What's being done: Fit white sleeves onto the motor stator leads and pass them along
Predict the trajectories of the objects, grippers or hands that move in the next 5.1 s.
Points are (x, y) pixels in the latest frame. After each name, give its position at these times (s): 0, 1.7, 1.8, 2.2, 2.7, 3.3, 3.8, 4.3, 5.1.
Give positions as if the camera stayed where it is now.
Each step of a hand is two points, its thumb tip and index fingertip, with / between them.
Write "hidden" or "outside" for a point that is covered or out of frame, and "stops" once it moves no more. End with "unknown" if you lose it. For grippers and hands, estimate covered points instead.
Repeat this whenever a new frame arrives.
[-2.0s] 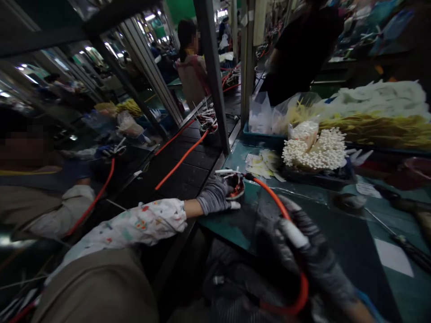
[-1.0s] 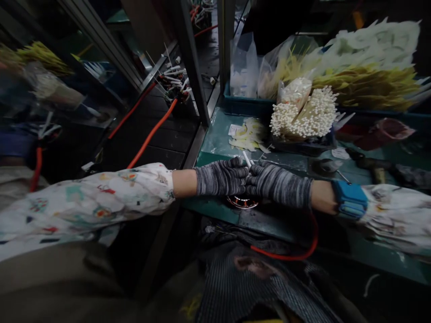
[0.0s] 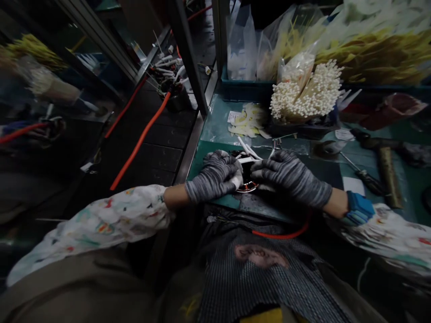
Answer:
motor stator with white sleeved leads and orange cable: (246, 175) (246, 171) (243, 168) (241, 169) (246, 168) (243, 170) (243, 170) (241, 169) (243, 187)
left hand: (238, 179)/(236, 173) (290, 165)/(300, 161) (289, 177)/(297, 169) (291, 189)/(292, 174) (230, 159)/(243, 166) (244, 119)/(241, 119) (236, 182)/(247, 178) (240, 196)/(244, 190) (243, 204)/(245, 171)
right hand: (255, 183)/(251, 177) (316, 204)/(372, 186) (301, 206)/(319, 189) (305, 188)/(311, 183) (293, 161)/(276, 164) (265, 182)/(263, 167) (288, 169)/(277, 160) (247, 181)/(238, 169) (245, 203)/(234, 198)

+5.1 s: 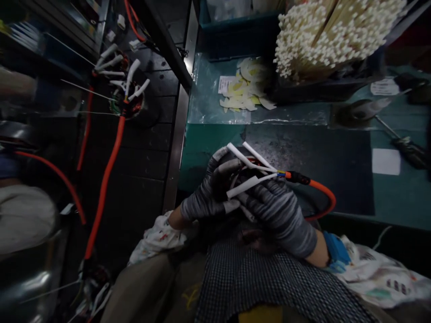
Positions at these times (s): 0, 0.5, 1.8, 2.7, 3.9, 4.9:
motor stator with white sleeved leads and orange cable: (241, 179) (257, 177) (265, 169) (249, 150) (251, 151) (246, 152)
left hand: (242, 200)/(241, 162) (259, 202)/(265, 170) (271, 190)/(270, 153) (246, 168)/(251, 169) (258, 176)/(251, 169) (262, 176)/(252, 172)
right hand: (245, 197)/(233, 191) (267, 192)/(263, 174) unknown

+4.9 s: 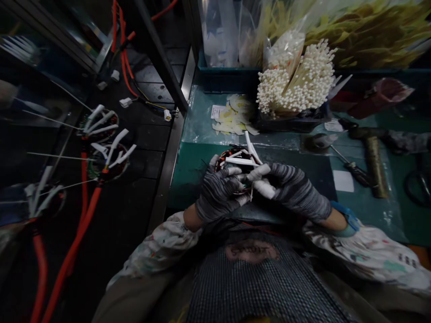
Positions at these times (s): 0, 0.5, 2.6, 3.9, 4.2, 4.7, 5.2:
left hand: (251, 193)/(243, 189) (250, 191)/(244, 187) (235, 191)/(232, 185) (244, 198)/(239, 186) (241, 197)/(234, 187) stops
right hand: (252, 181)/(249, 181) (256, 181)/(249, 181) (273, 121)/(261, 111) unknown

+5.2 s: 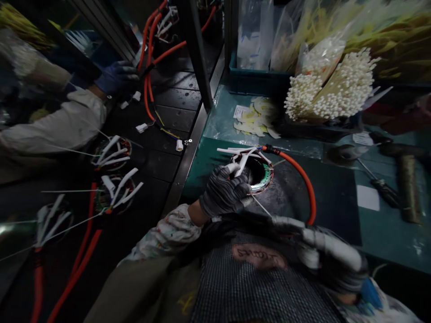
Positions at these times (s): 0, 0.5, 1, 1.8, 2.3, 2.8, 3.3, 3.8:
motor stator with white sleeved leads and orange cable: (253, 172) (252, 172) (250, 174) (250, 175) (251, 172) (251, 169) (260, 189) (266, 186)
small glue bottle with nozzle: (348, 153) (348, 153) (348, 153) (348, 153) (315, 178) (286, 200) (274, 222) (281, 221)
left hand: (253, 197)/(246, 187) (252, 195)/(249, 190) (252, 196)/(250, 190) (251, 193)/(249, 191) (244, 165)/(244, 154) (245, 161)/(247, 148) (247, 209)/(256, 187) (265, 202)/(268, 181)
right hand: (295, 225)/(266, 224) (255, 183)/(252, 176) (258, 183)/(255, 182) (294, 142)/(286, 144) unknown

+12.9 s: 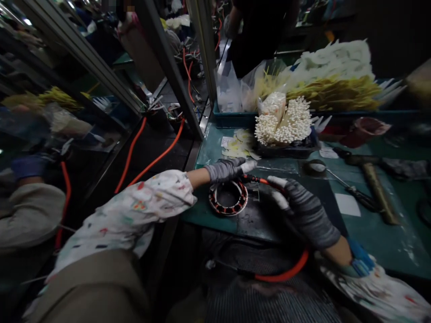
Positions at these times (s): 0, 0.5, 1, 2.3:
left hand: (258, 169)/(253, 170) (250, 172)/(247, 157) (252, 189)/(254, 193) (227, 158)/(227, 155)
right hand: (275, 191)/(268, 176) (243, 177)/(242, 179) (268, 195)/(264, 187) (252, 183)/(246, 179)

